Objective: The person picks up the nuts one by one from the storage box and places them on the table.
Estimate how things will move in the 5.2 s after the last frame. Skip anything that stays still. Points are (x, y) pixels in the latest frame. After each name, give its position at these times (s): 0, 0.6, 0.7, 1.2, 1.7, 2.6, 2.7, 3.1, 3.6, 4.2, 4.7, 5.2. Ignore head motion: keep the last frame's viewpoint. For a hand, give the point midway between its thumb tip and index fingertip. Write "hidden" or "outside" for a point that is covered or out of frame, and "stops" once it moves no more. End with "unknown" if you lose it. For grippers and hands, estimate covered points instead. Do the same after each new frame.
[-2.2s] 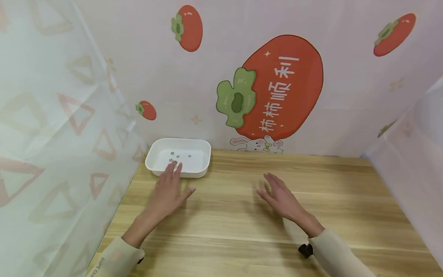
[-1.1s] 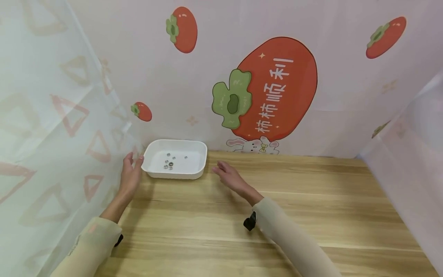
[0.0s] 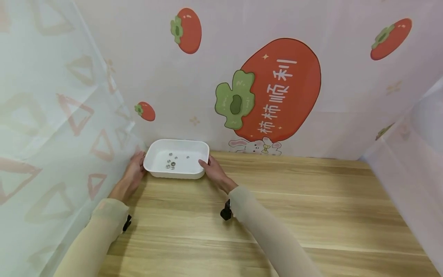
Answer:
white plastic storage box: (176, 158) (179, 159) (180, 159) (189, 161) (201, 166) (228, 187) (230, 189) (236, 197) (240, 204) stops
silver hex nut: (173, 168) (174, 168) (175, 169) (184, 172) (195, 177) (220, 197) (221, 199) (227, 206) (230, 213) stops
small silver hex nut: (188, 157) (189, 158) (190, 158) (199, 159) (209, 163) (235, 183) (237, 184) (241, 191) (244, 198) stops
left hand: (139, 152) (143, 154) (144, 154) (153, 158) (164, 162) (190, 183) (192, 186) (198, 196) (201, 202) (200, 203) (202, 200) (214, 202)
right hand: (198, 155) (202, 156) (203, 156) (213, 159) (227, 164) (257, 188) (258, 190) (264, 196) (268, 205) (268, 206) (267, 207) (269, 198)

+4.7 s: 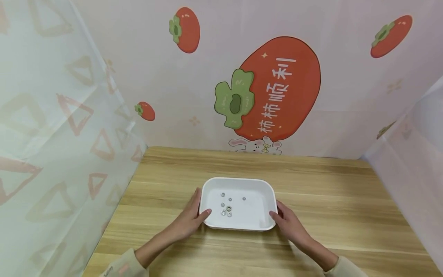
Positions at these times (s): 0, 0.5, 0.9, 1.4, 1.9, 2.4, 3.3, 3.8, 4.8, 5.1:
left hand: (201, 199) (213, 201) stops
right hand: (267, 206) (269, 197) (262, 196) (249, 198) (240, 205) (235, 212) (230, 216) (227, 216) (230, 213) (234, 210)

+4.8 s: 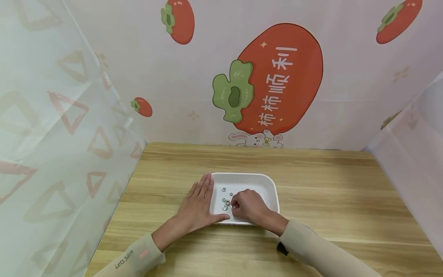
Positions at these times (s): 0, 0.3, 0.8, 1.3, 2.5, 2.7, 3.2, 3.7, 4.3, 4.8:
silver hex nut: (233, 207) (235, 204) (238, 198) (245, 191) (285, 175) (293, 175) (307, 178) (318, 183) (324, 183) (324, 183)
right hand: (231, 210) (234, 206) (236, 200) (242, 193) (283, 176) (291, 174) (305, 176) (316, 182) (323, 185) (323, 185)

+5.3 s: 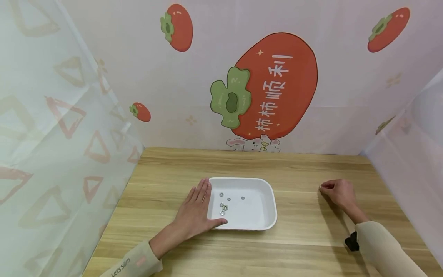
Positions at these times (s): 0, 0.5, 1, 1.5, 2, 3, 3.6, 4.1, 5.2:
right hand: (319, 189) (319, 190) (320, 189) (315, 183) (297, 178) (256, 189) (246, 196) (244, 200) (240, 201)

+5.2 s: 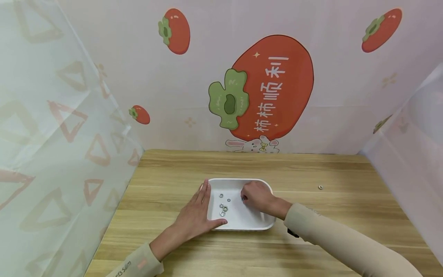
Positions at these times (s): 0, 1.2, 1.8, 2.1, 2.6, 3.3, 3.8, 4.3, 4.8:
small silver hex nut: (244, 199) (244, 194) (251, 184) (256, 182) (267, 180) (289, 180) (305, 181) (322, 184) (329, 187)
right hand: (239, 201) (241, 198) (248, 187) (254, 184) (265, 183) (288, 181) (304, 181) (320, 184) (328, 188)

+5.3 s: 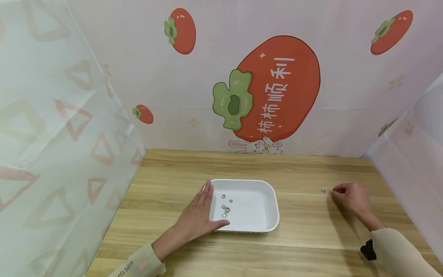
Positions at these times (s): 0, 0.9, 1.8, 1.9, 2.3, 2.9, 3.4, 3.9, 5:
right hand: (332, 194) (330, 193) (330, 194) (330, 194) (331, 187) (313, 177) (288, 177) (264, 181) (235, 201)

